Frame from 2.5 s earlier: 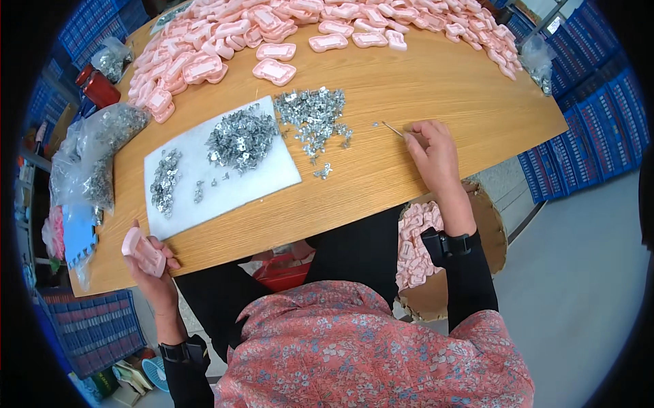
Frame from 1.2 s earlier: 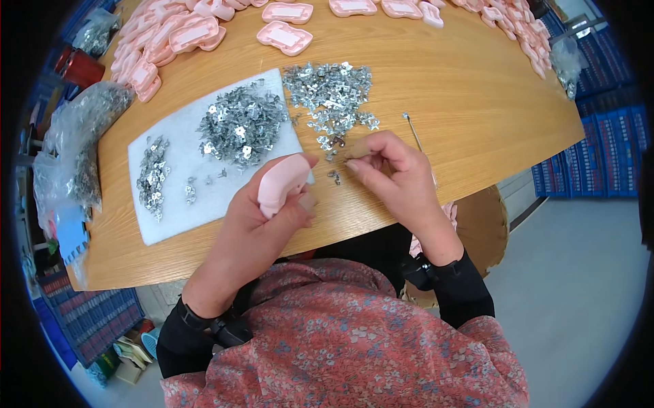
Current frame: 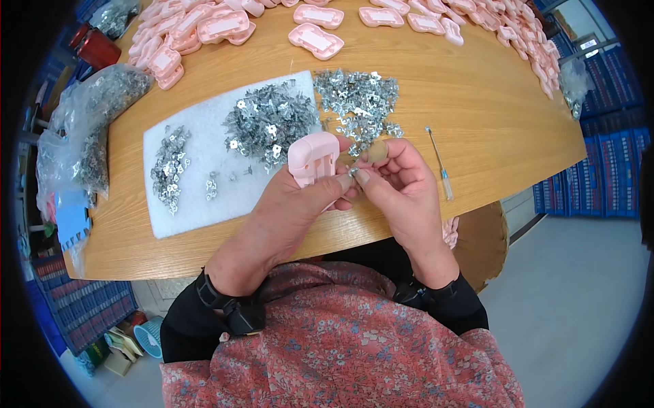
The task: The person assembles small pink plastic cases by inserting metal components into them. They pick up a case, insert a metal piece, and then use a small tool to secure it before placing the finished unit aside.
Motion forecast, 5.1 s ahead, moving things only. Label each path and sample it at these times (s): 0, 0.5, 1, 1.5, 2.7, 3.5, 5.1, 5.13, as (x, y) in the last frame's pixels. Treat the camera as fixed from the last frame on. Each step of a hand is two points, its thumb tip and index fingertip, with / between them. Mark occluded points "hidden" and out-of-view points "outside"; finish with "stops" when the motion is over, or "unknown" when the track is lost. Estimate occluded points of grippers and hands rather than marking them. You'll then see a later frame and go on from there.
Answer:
pink plastic case: (314, 161) (310, 185) (301, 151) (315, 195) (299, 234) (297, 225) (275, 226) (275, 226)
metal battery contact plate: (353, 173) (361, 168) (335, 201) (359, 194) hidden (307, 204) hidden hidden
left hand: (349, 179)/(347, 145) (283, 135)/(352, 155) (249, 127)/(296, 100) (289, 174)/(323, 154) (288, 196)/(320, 210) (281, 189)/(318, 183) (279, 199)/(303, 214) (279, 200)/(303, 214)
right hand: (363, 172)/(368, 159) (373, 168)/(381, 149) (348, 197)/(348, 177) (370, 190)/(369, 165) (312, 208)/(313, 196) (318, 206)/(317, 188) (304, 210)/(318, 201) (303, 210)/(317, 201)

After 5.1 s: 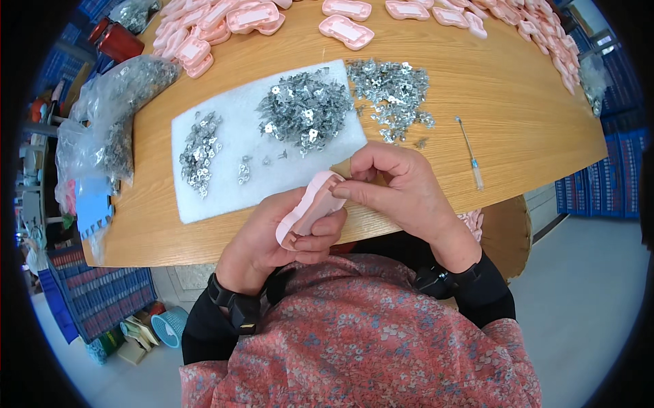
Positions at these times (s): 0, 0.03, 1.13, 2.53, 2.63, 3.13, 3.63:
pink plastic case: (311, 209) (310, 209) (302, 191) (236, 220) (231, 216) (247, 200) (296, 177)
small metal spring contact: hidden hidden hidden (280, 154) (281, 153) (288, 168) (332, 171)
left hand: (315, 183)/(339, 197) (314, 184)/(339, 198) (299, 164)/(346, 164) (231, 208)/(251, 172) (219, 196)/(252, 170) (205, 167)/(263, 148) (232, 156)/(276, 126)
right hand: (341, 193)/(355, 184) (340, 193)/(353, 185) (348, 215)/(338, 202) (300, 158)/(281, 148) (298, 154)/(280, 145) (293, 164)/(290, 136) (335, 163)/(316, 119)

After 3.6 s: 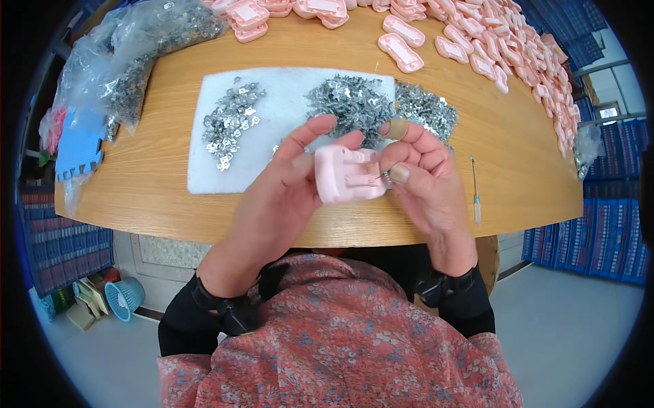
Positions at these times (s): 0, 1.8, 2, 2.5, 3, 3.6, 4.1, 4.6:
pink plastic case: (349, 173) (357, 208) (360, 211) (328, 205) (326, 213) (265, 228) (246, 216) (261, 209)
small metal spring contact: (385, 177) (363, 192) hidden hidden hidden hidden hidden hidden
left hand: (296, 134)/(335, 119) (348, 184)/(366, 164) (352, 194)/(364, 169) (338, 180)/(369, 187) (335, 187)/(367, 194) (257, 216)/(281, 191) (242, 210)/(263, 182) (268, 204)/(288, 179)
right hand: (392, 171)/(381, 126) (381, 185)/(380, 162) (379, 187)/(378, 166) (371, 193)/(371, 167) (372, 184)/(369, 177) (313, 156)/(307, 145) (304, 150)/(301, 136) (484, 164)/(490, 158)

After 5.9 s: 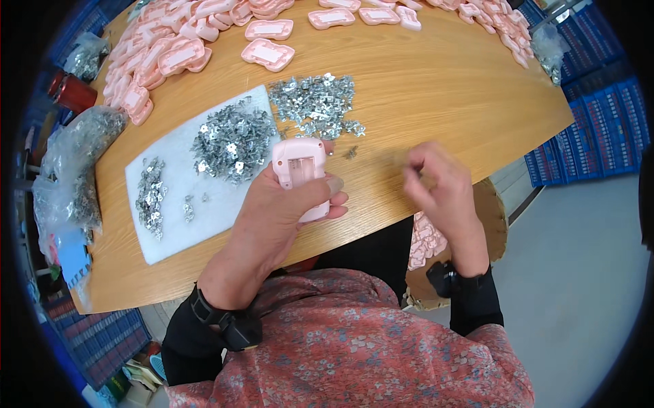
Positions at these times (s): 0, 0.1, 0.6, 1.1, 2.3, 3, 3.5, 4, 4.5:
pink plastic case: (302, 177) (302, 181) (311, 197) (309, 210) (316, 219) stops
small metal contact tab: hidden hidden (350, 199) (344, 200) (329, 196) stops
left hand: (335, 182)/(326, 148) (333, 187)/(326, 153) (343, 208)/(332, 181) (321, 190)/(330, 194) (298, 177)/(336, 202) (305, 177)/(341, 201) (306, 176)/(343, 201) (302, 176)/(337, 189) (303, 177)/(339, 189)
right hand: (409, 169)/(410, 162) (415, 151)/(416, 143) (359, 199)/(355, 186) (354, 201)/(353, 183) (336, 199)/(343, 183) (342, 201)/(343, 186) (342, 198)/(350, 183) (352, 198)/(356, 187) (349, 202)/(354, 183)

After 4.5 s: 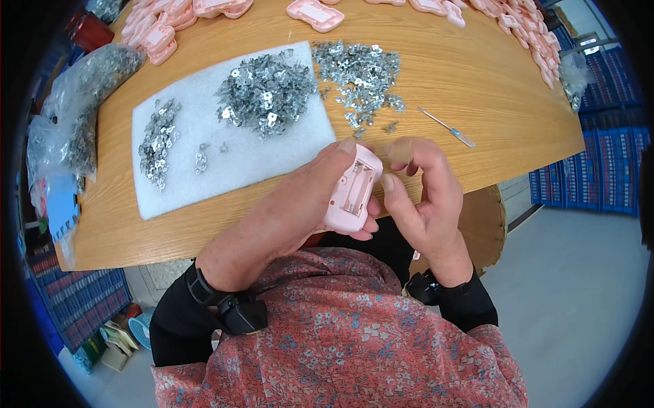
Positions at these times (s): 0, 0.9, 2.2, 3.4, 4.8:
pink plastic case: (353, 189) (313, 192) (296, 240) (282, 248) (320, 237)
left hand: (343, 140)/(373, 162) (316, 158)/(347, 164) (296, 195)/(345, 218) (296, 203)/(324, 231) (324, 247)/(346, 232)
right hand: (388, 176)/(398, 157) (371, 175)/(372, 145) (343, 211)/(327, 198) (297, 214)/(304, 203) (324, 204)/(314, 208)

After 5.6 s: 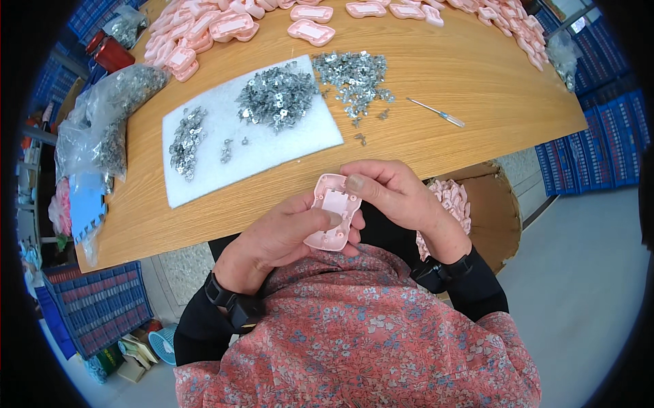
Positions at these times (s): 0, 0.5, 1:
pink plastic case: (333, 211) (337, 212) (411, 205)
left hand: (335, 221)/(355, 207) (339, 224)/(359, 207) (378, 225)/(379, 203)
right hand: (349, 180)/(333, 180) (358, 184)/(342, 179) (430, 186)/(420, 174)

